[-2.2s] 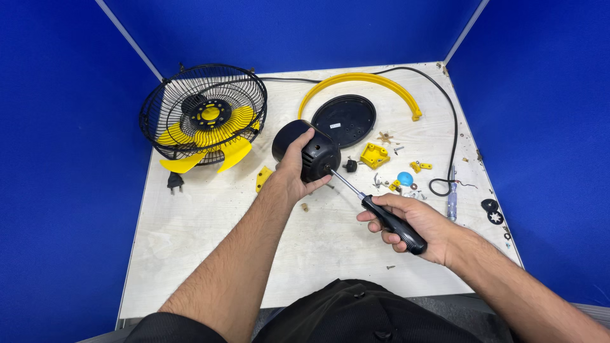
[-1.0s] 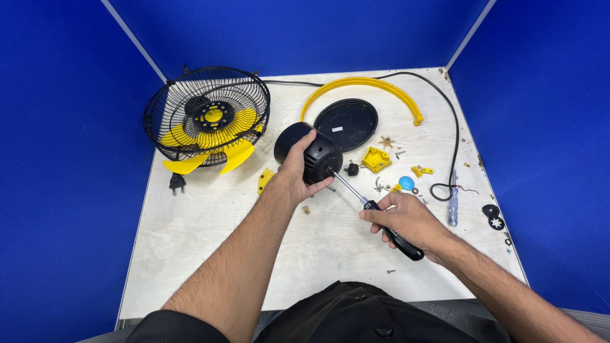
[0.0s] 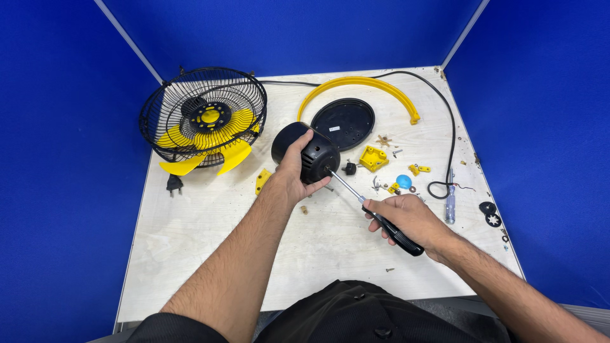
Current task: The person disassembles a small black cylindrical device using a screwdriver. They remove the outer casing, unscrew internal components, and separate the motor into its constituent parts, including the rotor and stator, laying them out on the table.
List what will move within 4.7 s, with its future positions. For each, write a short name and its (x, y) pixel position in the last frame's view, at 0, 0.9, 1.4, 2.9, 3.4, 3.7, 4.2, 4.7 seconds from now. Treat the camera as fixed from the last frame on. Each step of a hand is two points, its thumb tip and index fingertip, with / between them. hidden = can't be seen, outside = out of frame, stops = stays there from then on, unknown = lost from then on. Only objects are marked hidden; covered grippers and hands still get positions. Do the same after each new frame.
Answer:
black-handled screwdriver: (381, 217) (382, 217) (380, 216) (346, 169) (348, 172) (372, 184) (376, 195) (372, 201)
small metal screw: hidden hidden hidden hidden (328, 170) (343, 179) (364, 190) hidden
left hand: (310, 130)/(315, 153) (312, 131)/(317, 153) (311, 130)/(315, 153) (309, 128)/(320, 152) (309, 129)/(317, 152) (309, 128)/(317, 151) (312, 131)/(314, 156) (326, 140)/(291, 160)
right hand: (368, 207)/(373, 224) (364, 216)/(374, 219) (363, 217)/(372, 218) (327, 172)/(334, 175) (332, 174)/(340, 185) (358, 183)/(362, 192) (371, 198)/(375, 191) (366, 211)/(377, 192)

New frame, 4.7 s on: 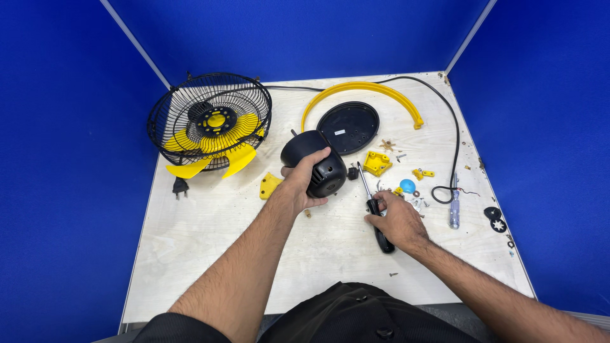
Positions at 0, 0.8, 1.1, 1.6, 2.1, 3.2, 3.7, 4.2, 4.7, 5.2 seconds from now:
black cylindrical motor casing: (314, 163) (318, 165) (320, 165) (321, 159) (315, 157) (315, 160) (322, 162) (331, 165) stops
left hand: (329, 149)/(293, 168) (339, 159)/(292, 172) (341, 159)/(293, 170) (345, 155)/(297, 163) (344, 156)/(293, 159) (341, 162)/(299, 164) (331, 163)/(289, 138) (323, 153)/(302, 156) (325, 134)/(316, 152) (325, 134)/(319, 149)
right hand: (369, 220)/(380, 200) (373, 224)/(370, 220) (374, 236)/(369, 233) (380, 225)/(374, 225) (339, 180)/(348, 180) (352, 185)/(351, 192) (355, 182)/(358, 181) (324, 196)/(365, 157) (332, 194)/(364, 161) (333, 195)/(367, 166)

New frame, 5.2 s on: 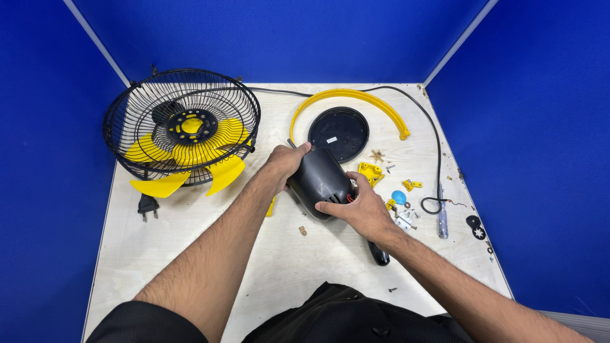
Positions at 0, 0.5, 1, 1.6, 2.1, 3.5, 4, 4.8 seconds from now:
black cylindrical motor casing: (319, 181) (323, 180) (333, 174) (396, 139) (408, 133) stops
black-handled screwdriver: (376, 249) (376, 249) (376, 249) (376, 249) (376, 249) (376, 249) (376, 249) (367, 220)
metal fan motor with shaft: hidden hidden hidden (300, 174) (311, 178) (325, 188) (320, 177) (320, 188)
left hand: (308, 144)/(299, 158) (311, 146)/(312, 159) (298, 153)/(309, 159) (276, 162)/(294, 158) (295, 149)/(310, 170) (338, 217)/(307, 167) (323, 199)/(306, 156) (314, 220)/(305, 169)
right hand: (322, 208)/(351, 177) (318, 209)/(350, 190) (338, 203)/(363, 163) (421, 148)/(413, 149) (431, 132)/(416, 154) (331, 182)/(333, 190) (356, 175)/(349, 182) (366, 230)/(378, 217)

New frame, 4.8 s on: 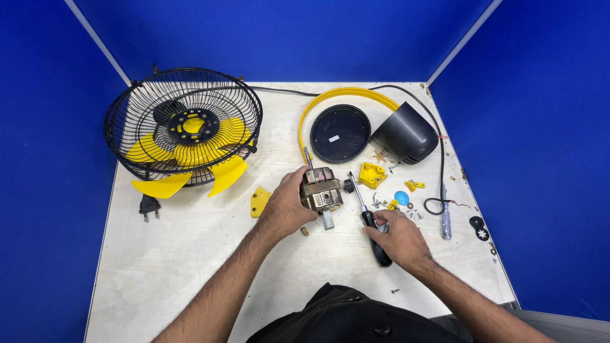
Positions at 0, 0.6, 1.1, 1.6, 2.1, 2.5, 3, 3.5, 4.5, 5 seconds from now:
black-handled screwdriver: (369, 222) (371, 218) (380, 215) (382, 207) (389, 220) (387, 205) (390, 212) (391, 221) (399, 219) (399, 222)
metal fan motor with shaft: (320, 189) (318, 189) (324, 176) (329, 174) (329, 173) (329, 173) (328, 172) (327, 171) (320, 176) (315, 178)
left hand: (314, 221)/(305, 169) (313, 216)/(297, 169) (329, 195)/(319, 162) (338, 187)/(323, 155) (338, 186)/(322, 155) (338, 186)/(322, 155) (338, 186)/(321, 154) (334, 191)/(310, 147) (325, 198)/(294, 181) (310, 203)/(285, 183)
right hand: (366, 230)/(378, 217) (368, 223)/(377, 218) (378, 213)/(377, 228) (377, 196)/(361, 205) (381, 210)/(383, 229) (385, 191)/(366, 197) (386, 198)/(366, 207) (381, 203)/(369, 216) (383, 206)/(380, 215) (373, 215)/(377, 222)

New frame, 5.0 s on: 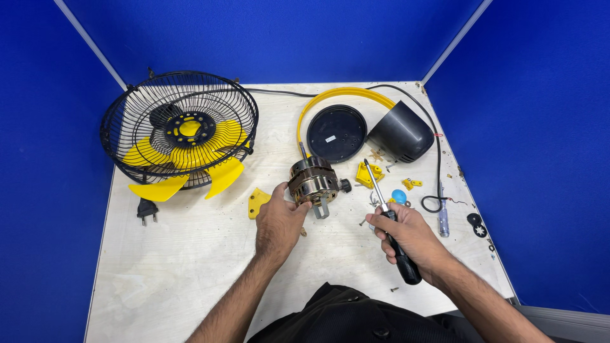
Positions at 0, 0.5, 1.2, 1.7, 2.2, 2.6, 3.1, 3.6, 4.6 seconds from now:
black-handled screwdriver: (393, 226) (377, 207) (350, 189) (344, 201) (347, 205) (348, 205) (353, 211) (366, 213) (370, 210)
left hand: (308, 207)/(282, 186) (302, 211)/(283, 191) (307, 199)/(285, 175) (312, 204)/(284, 184) (310, 203)/(283, 191) (314, 206)/(293, 190) (323, 199)/(296, 162) (315, 205)/(295, 170) (311, 195)/(296, 156)
right hand: (371, 217)/(375, 224) (356, 211)/(356, 194) (329, 196)/(327, 172) (328, 205)/(325, 183) (331, 210)/(327, 189) (333, 210)/(327, 190) (337, 211)/(333, 199) (350, 210)/(344, 198) (365, 209)/(364, 197)

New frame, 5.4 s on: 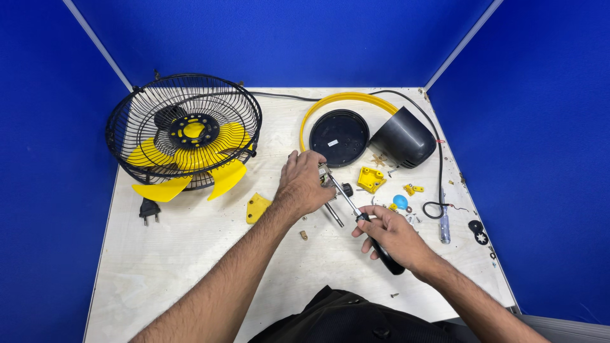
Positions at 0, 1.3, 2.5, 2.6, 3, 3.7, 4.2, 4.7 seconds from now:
right hand: (362, 224)/(360, 215) (359, 219)/(345, 225) (357, 216)/(351, 238) (356, 217)/(351, 238) (355, 218)/(350, 239) (354, 224)/(364, 232) (364, 217)/(351, 232) (355, 225)/(360, 229)

